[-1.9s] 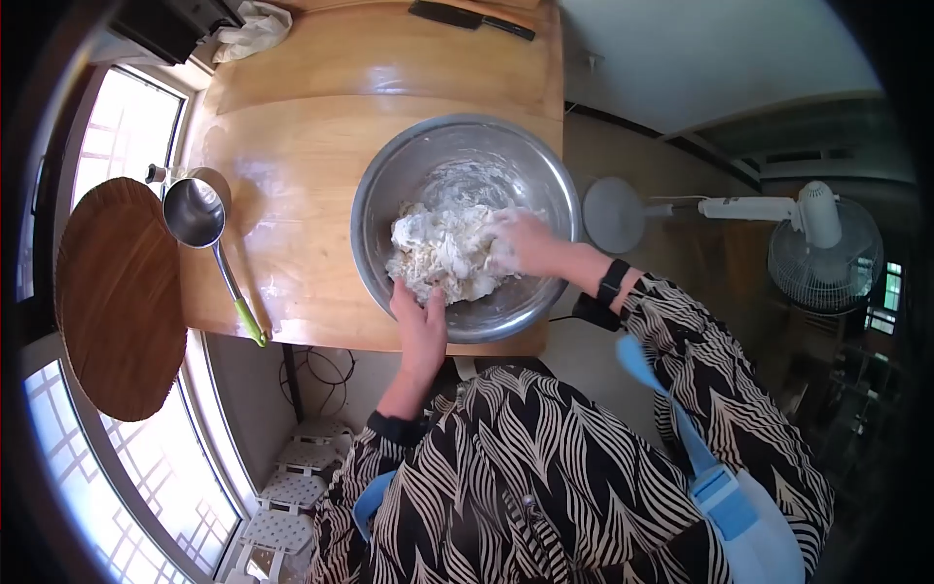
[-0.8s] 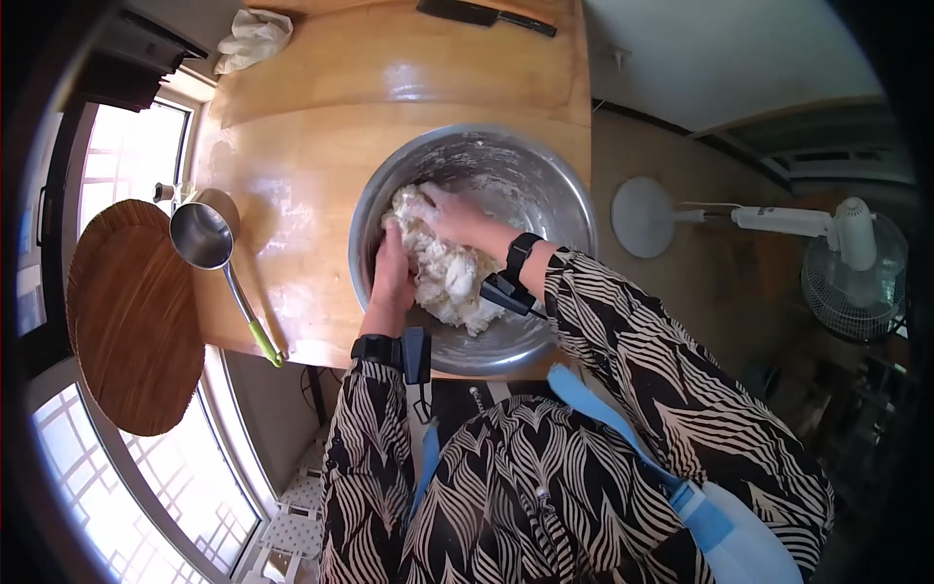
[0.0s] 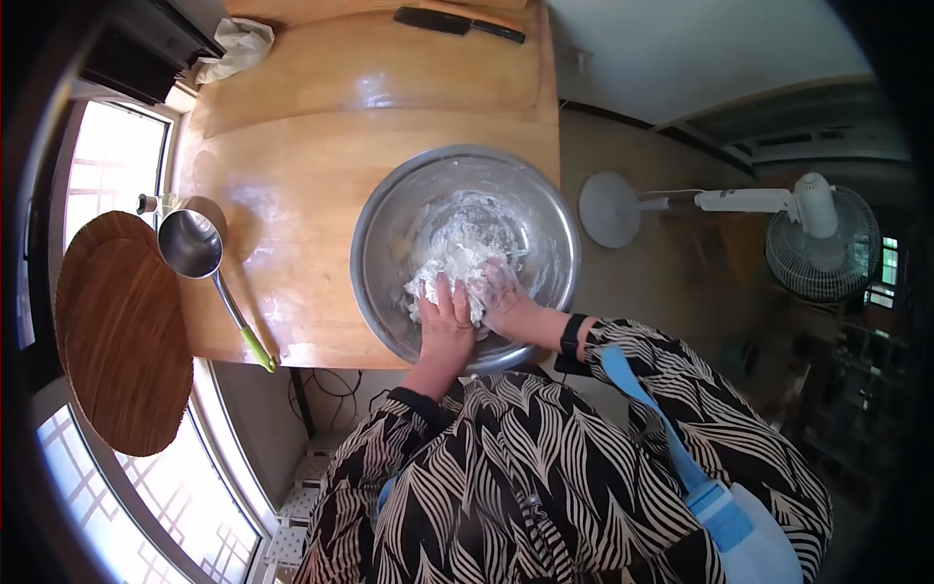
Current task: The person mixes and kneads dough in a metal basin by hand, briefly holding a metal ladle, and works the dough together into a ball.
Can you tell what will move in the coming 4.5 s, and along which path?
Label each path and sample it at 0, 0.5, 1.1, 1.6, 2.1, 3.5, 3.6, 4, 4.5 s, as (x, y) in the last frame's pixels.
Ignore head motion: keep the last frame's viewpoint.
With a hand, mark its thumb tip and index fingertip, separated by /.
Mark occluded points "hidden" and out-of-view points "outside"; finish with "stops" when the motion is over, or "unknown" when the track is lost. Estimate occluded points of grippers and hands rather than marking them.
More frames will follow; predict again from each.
white dough: (458, 286) (461, 266) (458, 274) (461, 275) (458, 266) (464, 295) (460, 289) (455, 266) (455, 267)
left hand: (471, 321)/(458, 280) (458, 272)/(429, 226) (429, 242)/(407, 236) (466, 311)/(435, 243) (437, 271)/(440, 227) (451, 310)/(452, 268) (445, 306)/(450, 268) (431, 278)/(429, 233) (415, 278)/(399, 281)
right hand: (482, 311)/(471, 282) (462, 253)/(449, 225) (438, 226)/(446, 208) (482, 298)/(467, 243) (477, 257)/(460, 229) (485, 314)/(469, 272) (484, 300)/(464, 270) (470, 257)/(450, 228) (472, 230)/(484, 203)

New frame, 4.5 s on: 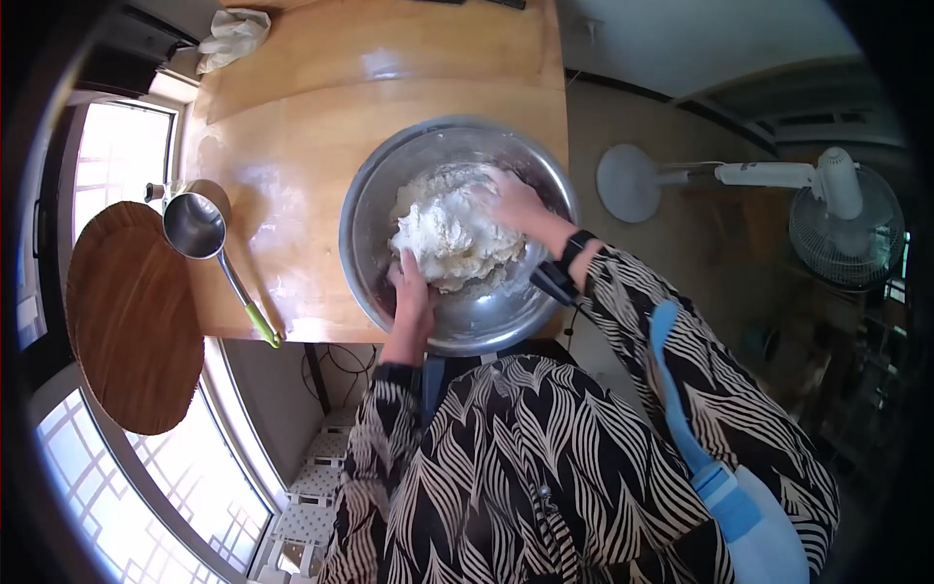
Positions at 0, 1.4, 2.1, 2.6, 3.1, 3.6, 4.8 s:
white dough: (455, 237) (460, 267) (455, 232) (434, 215) (450, 234) (438, 211) (449, 220)
left hand: (413, 248)/(399, 252) (444, 290)/(443, 248) (432, 245)/(384, 199) (442, 254)/(393, 210) (428, 258)/(424, 216) (408, 228)/(397, 182) (434, 230)/(420, 188)
right hand: (471, 198)/(485, 171) (479, 279)/(466, 256) (461, 216)/(448, 180) (441, 228)/(441, 183) (466, 248)/(445, 222) (446, 211)/(428, 167) (463, 216)/(446, 183)

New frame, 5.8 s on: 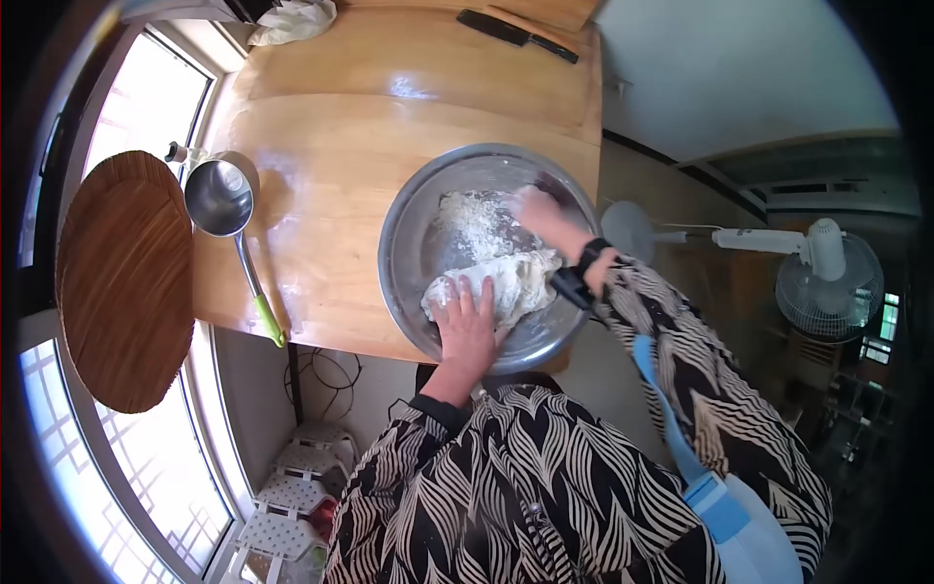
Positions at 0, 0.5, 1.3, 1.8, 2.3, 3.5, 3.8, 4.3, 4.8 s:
white dough: (493, 286) (468, 296) (499, 260) (490, 262) (489, 256) (483, 295) (488, 273) (490, 246) (471, 268)
left hand: (498, 324)/(486, 278) (489, 323)/(486, 283) (469, 247)/(449, 231) (468, 284)/(450, 280) (473, 229)/(455, 198) (490, 300)/(489, 267) (483, 262)/(484, 226) (497, 281)/(503, 245) (466, 284)/(463, 231)
right hand: (496, 208)/(511, 196) (427, 247)/(425, 233) (537, 262)/(566, 231) (497, 218)/(511, 192) (472, 214)/(487, 195) (479, 290)/(491, 259) (480, 239)/(491, 218) (494, 196)/(497, 195) (475, 266)/(478, 243)

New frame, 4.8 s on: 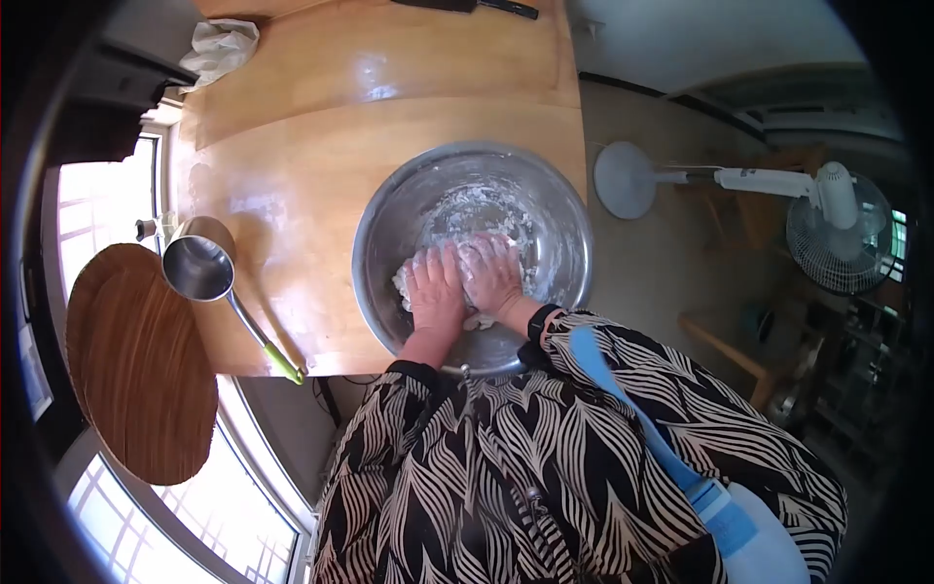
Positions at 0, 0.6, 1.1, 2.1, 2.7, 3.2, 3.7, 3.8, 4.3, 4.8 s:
white dough: (461, 277) (470, 261) (478, 291) (486, 285) (475, 254) (491, 295) (453, 289) (453, 289) (464, 304) (493, 283)
left hand: (460, 291)/(444, 242) (467, 250)/(440, 207) (473, 316)/(446, 265) (492, 323)/(464, 262) (462, 285)/(437, 229) (463, 326)/(439, 286) (383, 310)/(359, 304) (381, 308)/(359, 302) (381, 302)/(359, 297) (385, 296)/(366, 291)
right hand: (465, 274)/(463, 249) (449, 191)/(453, 189) (468, 286)/(464, 264) (472, 266)/(482, 254) (454, 239)/(454, 218) (460, 274)/(469, 261) (442, 277)/(436, 254) (434, 266)/(431, 247) (412, 315)/(411, 296) (489, 264)/(497, 255)

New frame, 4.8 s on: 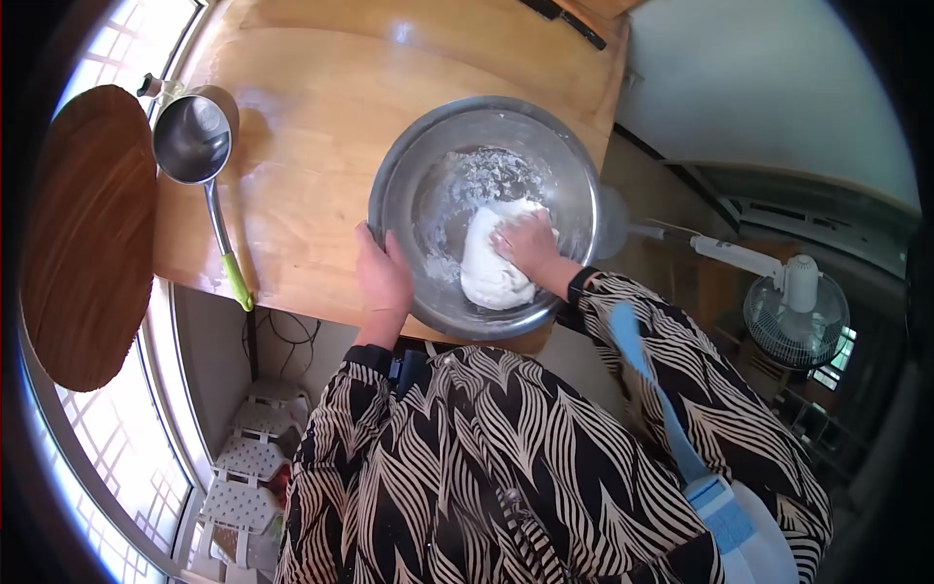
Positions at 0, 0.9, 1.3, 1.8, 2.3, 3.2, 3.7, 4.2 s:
white dough: (502, 254) (490, 236) (461, 266) (460, 256) (483, 240) (517, 260) (517, 260) (501, 264)
metal basin: (485, 218) (474, 205) (482, 210) (494, 209) (505, 222) (500, 218) (507, 221) (520, 233)
left hand: (389, 233)/(368, 222) (391, 256)/(367, 253) (394, 255)/(373, 252) (405, 253)/(387, 247) (416, 250)/(400, 242) (418, 252)/(396, 243) (424, 252)/(403, 242) (434, 244)/(415, 232)
right hand: (493, 240)/(501, 234) (488, 185)/(505, 171) (459, 217)/(468, 213) (433, 218)/(437, 204) (470, 241)/(475, 216) (478, 177)/(491, 174) (514, 173)/(512, 173) (515, 205)/(509, 221)

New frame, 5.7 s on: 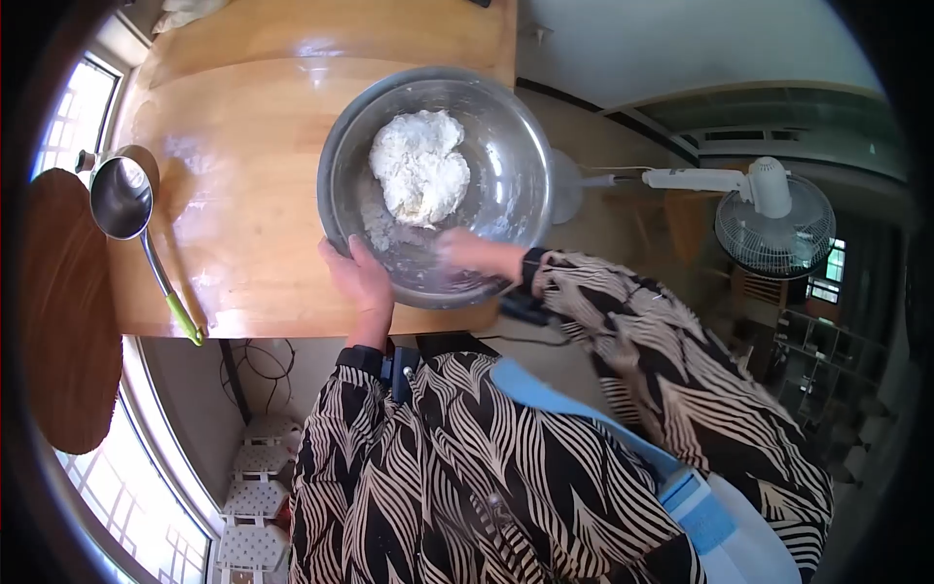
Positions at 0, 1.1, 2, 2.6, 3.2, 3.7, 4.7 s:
white dough: (419, 166) (401, 186) (439, 185) (450, 198) (392, 227) (404, 209) (426, 249)
metal basin: (435, 187) (439, 184) (449, 191) (449, 195) (441, 196) (433, 186) (456, 185)
left hand: (356, 235)/(333, 231) (356, 238)/(332, 238) (366, 243)/(338, 222) (369, 203)/(341, 175) (344, 229)/(332, 216) (344, 222)/(329, 210) (360, 217)/(348, 213)
right hand: (445, 258)/(446, 254) (383, 187)/(394, 136) (477, 179)/(491, 152) (474, 189)/(502, 174) (372, 251)/(391, 196) (373, 212)/(389, 161) (404, 236)/(419, 236)

